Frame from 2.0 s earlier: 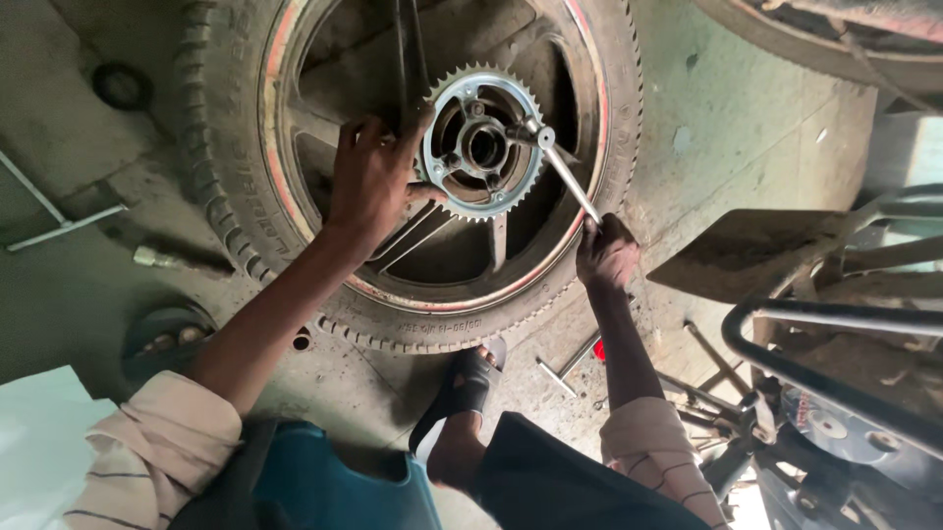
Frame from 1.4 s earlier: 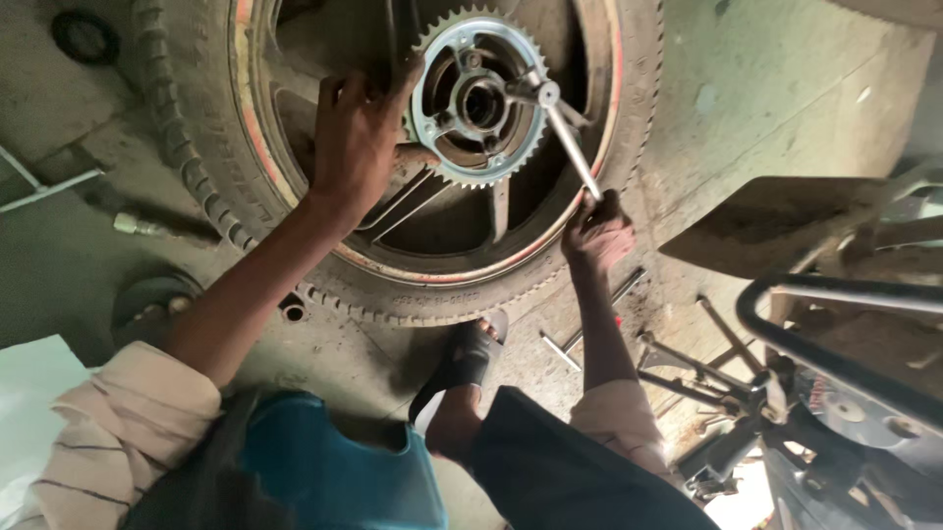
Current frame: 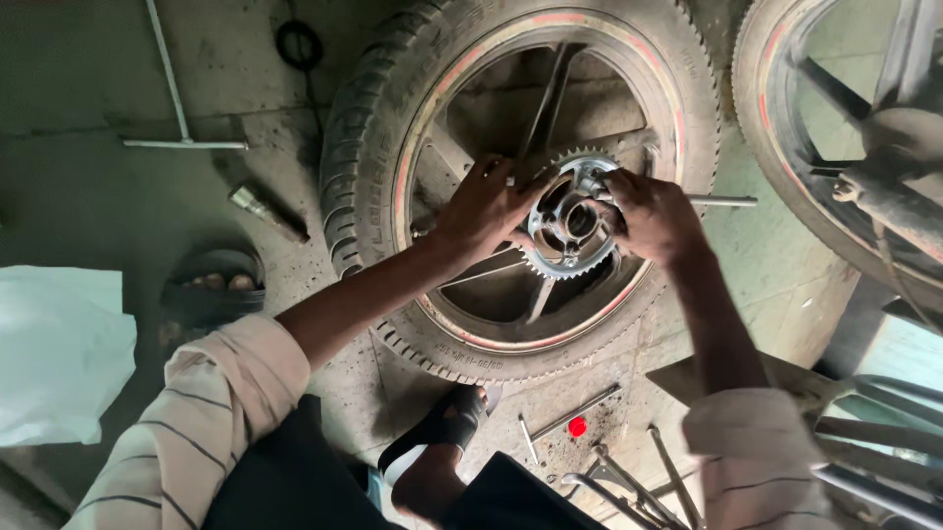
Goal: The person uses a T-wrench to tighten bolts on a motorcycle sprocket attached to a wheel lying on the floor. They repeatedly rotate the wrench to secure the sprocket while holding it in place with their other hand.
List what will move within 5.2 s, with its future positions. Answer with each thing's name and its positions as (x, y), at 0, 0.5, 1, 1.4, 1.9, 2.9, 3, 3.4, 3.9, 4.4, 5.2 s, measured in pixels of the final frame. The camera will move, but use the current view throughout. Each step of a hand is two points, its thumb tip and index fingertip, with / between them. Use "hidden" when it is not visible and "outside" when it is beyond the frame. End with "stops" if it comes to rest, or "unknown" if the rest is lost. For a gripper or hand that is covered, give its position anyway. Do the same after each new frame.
silver socket wrench with long bar handle: (670, 200) (613, 199) (643, 175) (683, 136) (580, 267) (622, 199) (610, 265) (629, 189) (668, 160) (618, 271) (620, 239)
left hand: (528, 253)/(563, 167) (528, 255)/(558, 169) (539, 233)/(565, 163) (531, 258)/(558, 166) (529, 238)/(561, 166) (529, 255)/(557, 171) (527, 259)/(558, 175) (526, 257)/(553, 172) (526, 242)/(564, 166) (524, 242)/(561, 170) (520, 255)/(544, 161)
right hand: (597, 202)/(607, 176) (599, 182)/(619, 155) (639, 181)/(638, 180) (646, 155)/(623, 163) (604, 183)/(632, 165) (625, 170)/(616, 177) (601, 181)/(609, 170) (609, 196)/(615, 183) (630, 165)/(613, 180) (624, 184)/(631, 186) (605, 163)/(598, 165)

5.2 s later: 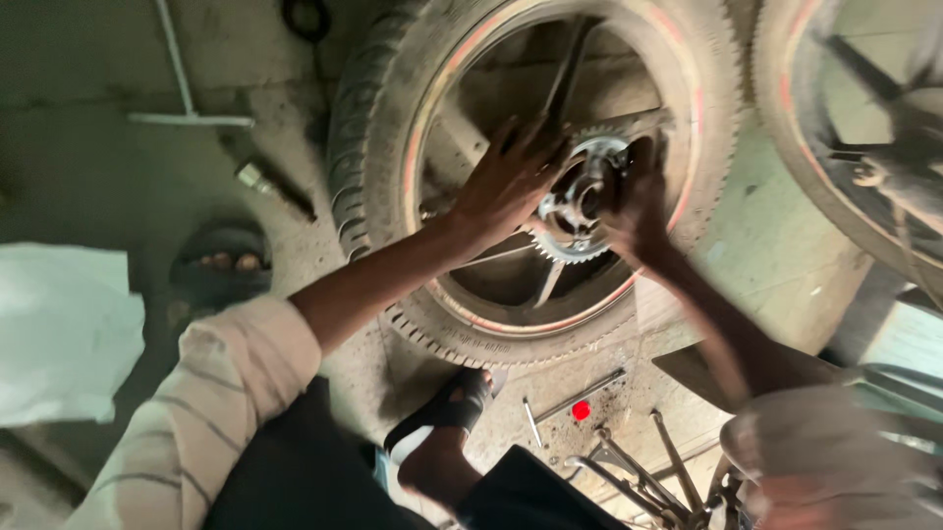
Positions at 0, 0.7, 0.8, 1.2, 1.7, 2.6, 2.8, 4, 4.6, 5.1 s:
silver socket wrench with long bar handle: (642, 221) (689, 152) (698, 134) (605, 247) (666, 184) (682, 170) (692, 123) (683, 120) (683, 106) (680, 152)
right hand: (632, 141)/(622, 144) (618, 198)/(602, 158) (625, 193)/(601, 158) (612, 159)/(628, 155) (614, 187)/(629, 159) (612, 193)/(611, 164) (654, 187)/(621, 162) (662, 188)/(612, 158) (619, 166)/(595, 149) (628, 186)/(612, 159)

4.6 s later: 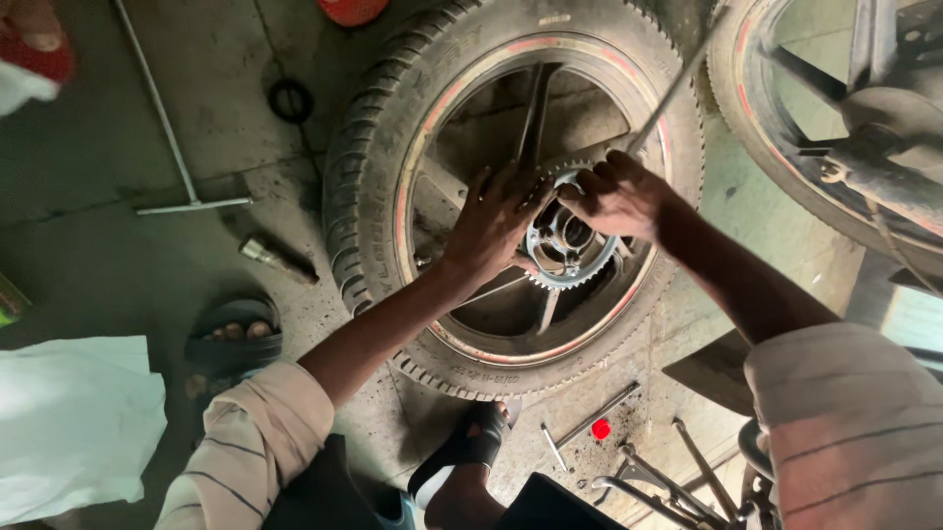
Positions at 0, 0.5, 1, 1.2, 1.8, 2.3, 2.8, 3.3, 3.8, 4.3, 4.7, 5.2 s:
silver socket wrench with long bar handle: (641, 140) (645, 181) (596, 270) (601, 271) (677, 168) (651, 167) (611, 201) (625, 200) (658, 140) (597, 264) (599, 209) (653, 154)
left hand: (531, 280)/(551, 179) (529, 288)/(548, 185) (530, 284)/(549, 181) (530, 279)/(551, 176) (534, 279)/(552, 176) (532, 272)/(548, 178) (533, 275)/(548, 178) (541, 284)/(545, 183) (536, 276)/(547, 175) (535, 272)/(550, 174) (532, 274)/(549, 177) (540, 262)/(553, 172)
right hand: (591, 200)/(566, 187) (602, 218)/(583, 195) (582, 175)/(588, 181) (590, 204)/(596, 183) (639, 203)/(643, 189) (644, 185)/(603, 182) (574, 207)/(578, 180) (610, 209)/(628, 184) (643, 150)/(609, 173) (588, 186)/(600, 179) (593, 221)/(593, 202) (604, 196)/(593, 176)

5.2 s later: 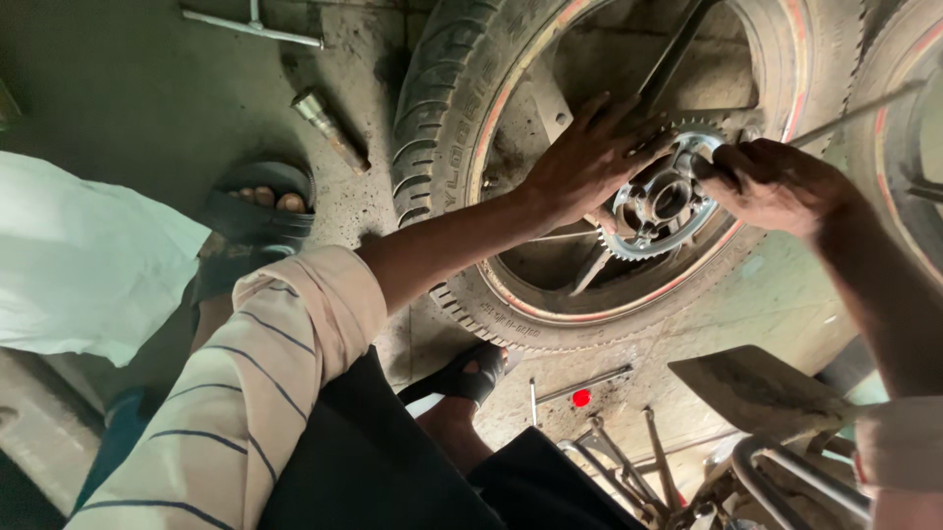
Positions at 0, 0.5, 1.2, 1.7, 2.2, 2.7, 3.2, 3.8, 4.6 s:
silver socket wrench with long bar handle: (796, 144) (661, 253) (776, 165) (713, 168) (736, 161) (775, 155) (710, 162) (668, 251) (683, 222)
left hand: (612, 222)/(680, 128) (606, 223)/(673, 133) (609, 236)/(679, 131) (606, 238)/(675, 125) (598, 241)/(667, 128) (601, 242)/(668, 132) (598, 240)/(665, 130) (602, 241)/(668, 134) (588, 242)/(659, 113)
right hand: (713, 173)/(713, 146) (703, 159)/(708, 163) (734, 175)/(727, 158) (696, 212)/(693, 150) (720, 183)/(738, 169) (716, 189)/(712, 167) (688, 177)/(693, 159) (689, 157)/(697, 168) (633, 266)/(622, 266)

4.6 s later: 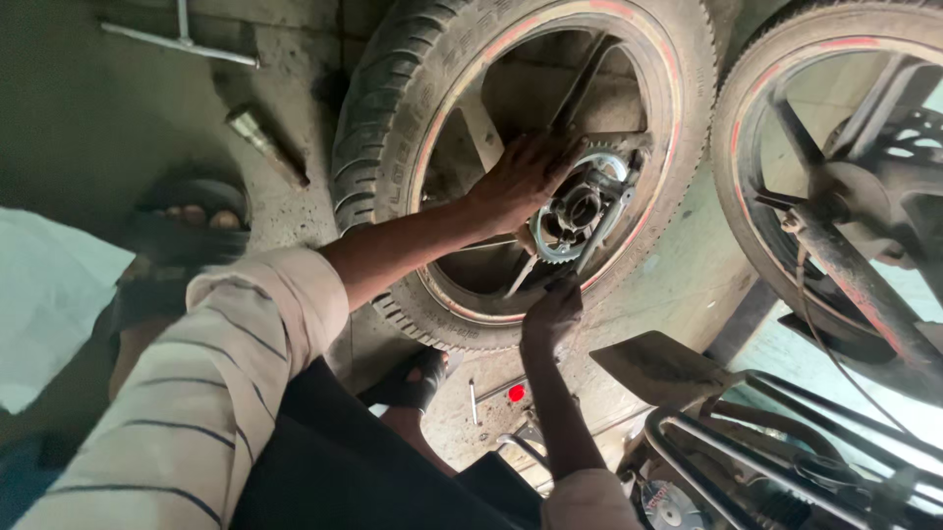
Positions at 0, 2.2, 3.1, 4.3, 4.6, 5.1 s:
silver socket wrench with long bar handle: (604, 231) (551, 191) (592, 187) (586, 257) (564, 239) (563, 245)
left hand: (526, 252)/(578, 136) (549, 243)/(596, 154) (528, 242)/(575, 130) stops
right hand: (566, 273)/(556, 274) (521, 241)/(514, 242) (598, 166)/(627, 165) (551, 227)/(573, 215) (575, 264)/(581, 267) (570, 275)/(568, 282)

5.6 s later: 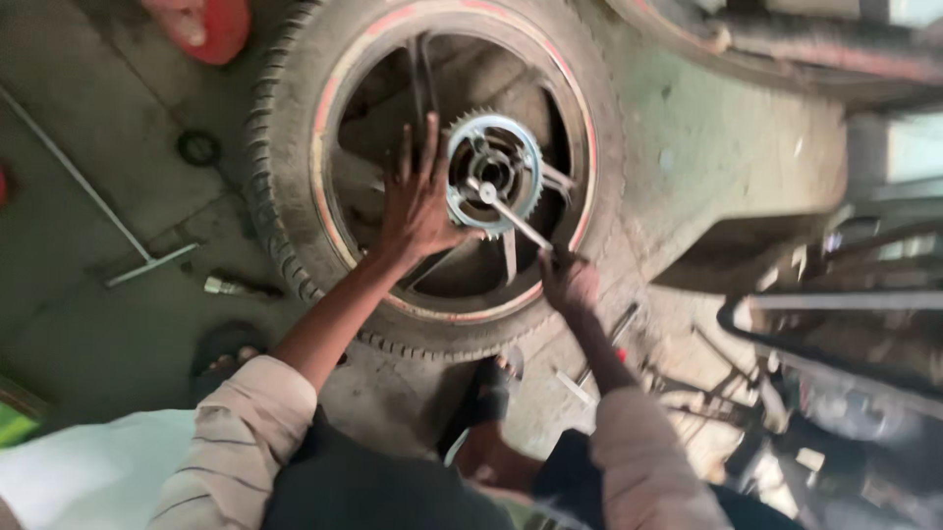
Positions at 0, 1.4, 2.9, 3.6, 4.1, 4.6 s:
silver socket wrench with long bar handle: (514, 219) (506, 224) (558, 212) (562, 216) (551, 226) (548, 212)
right hand: (538, 252)/(548, 258) (504, 239)/(535, 219) (504, 214)/(512, 188) (583, 214)/(605, 218) (576, 225)/(597, 218) (503, 218)/(506, 201)

